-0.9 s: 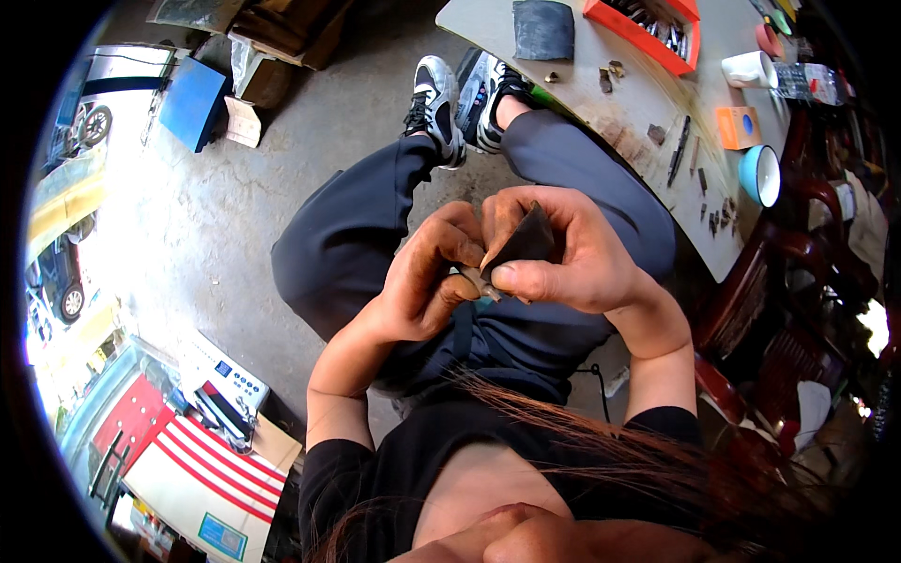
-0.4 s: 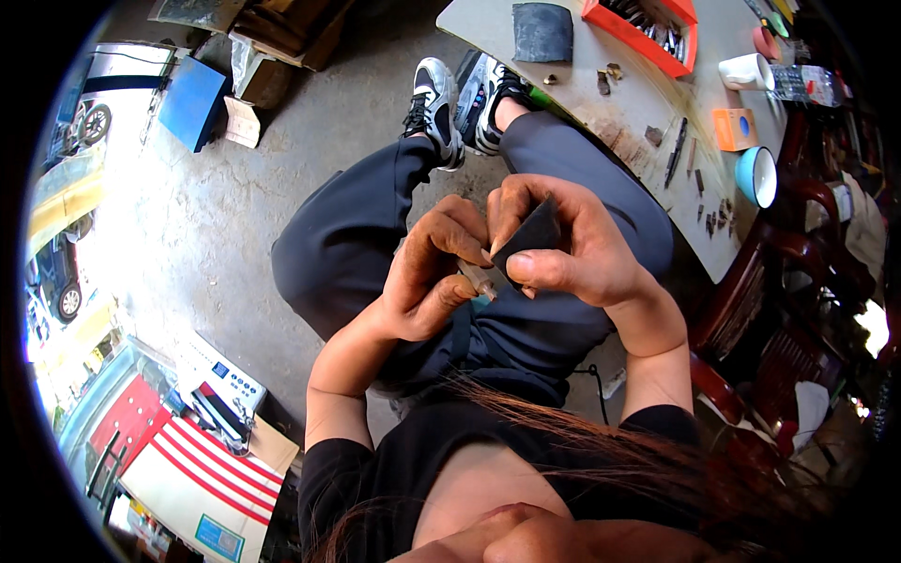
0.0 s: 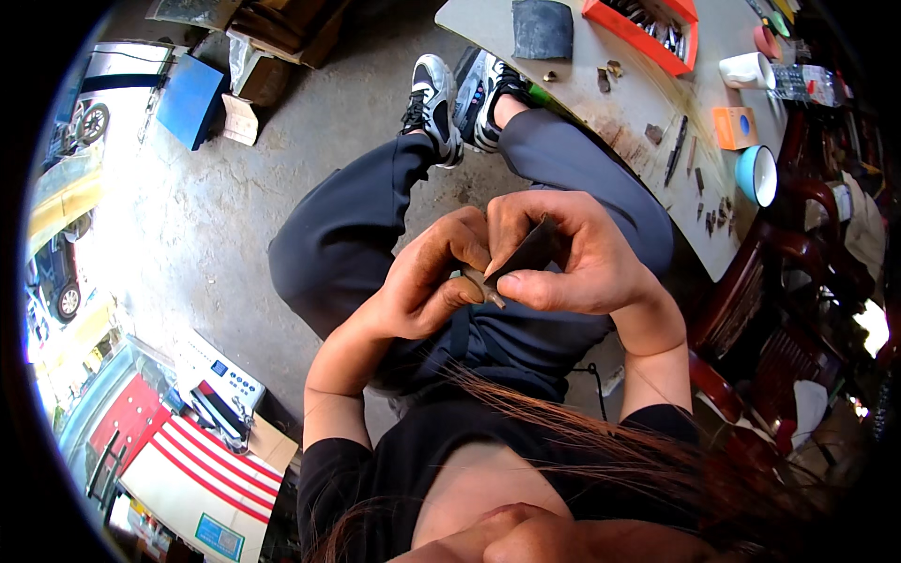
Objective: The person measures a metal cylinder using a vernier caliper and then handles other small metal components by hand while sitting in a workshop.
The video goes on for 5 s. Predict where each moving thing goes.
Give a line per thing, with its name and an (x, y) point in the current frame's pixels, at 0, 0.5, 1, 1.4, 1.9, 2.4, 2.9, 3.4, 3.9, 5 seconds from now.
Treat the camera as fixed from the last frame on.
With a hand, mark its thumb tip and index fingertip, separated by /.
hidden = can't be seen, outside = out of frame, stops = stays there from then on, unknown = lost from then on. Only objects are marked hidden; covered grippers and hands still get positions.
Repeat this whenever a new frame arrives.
folded black sandpaper: (527, 253) (524, 249) (526, 233) (529, 239) (520, 245) (521, 250) (520, 245) (517, 244) stops
right hand: (508, 288)/(520, 273) (505, 288)/(522, 274) (514, 267)/(510, 255) (523, 276)/(511, 261) (513, 279)/(518, 266) (513, 283)/(518, 267) (512, 280)/(514, 267) (510, 277)/(505, 264) (505, 278)/(503, 260) (502, 272)/(499, 255)

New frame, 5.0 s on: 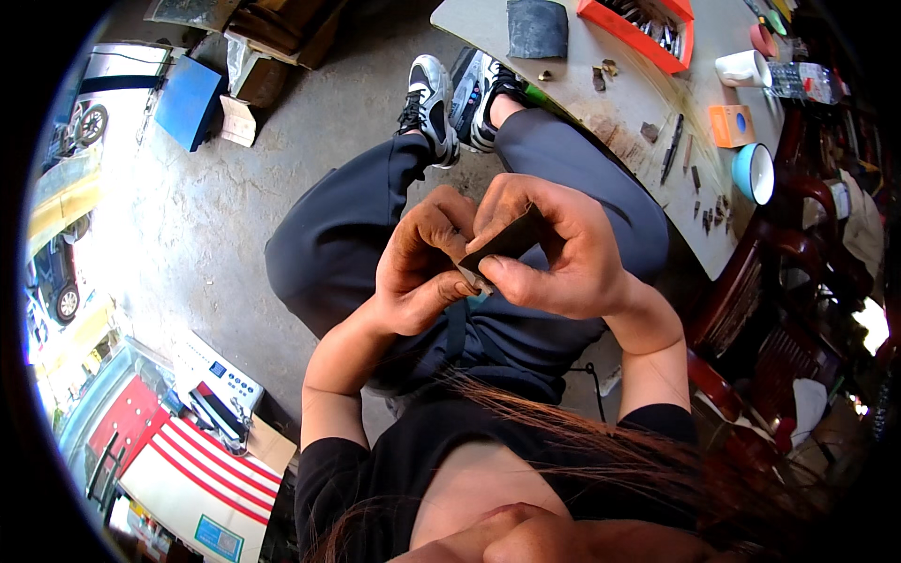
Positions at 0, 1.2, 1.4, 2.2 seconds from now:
folded black sandpaper: (505, 241) (510, 233) (521, 240) (514, 261)
small gray-brown workpiece: (474, 280) (478, 278) (481, 279) (483, 301)
left hand: (478, 288)/(469, 254) (483, 286)/(472, 254) (487, 290)/(478, 260) (481, 302)/(492, 253)
right hand: (496, 269)/(493, 252) (502, 265)/(500, 252) (512, 271)/(509, 258) (506, 290)/(509, 268)

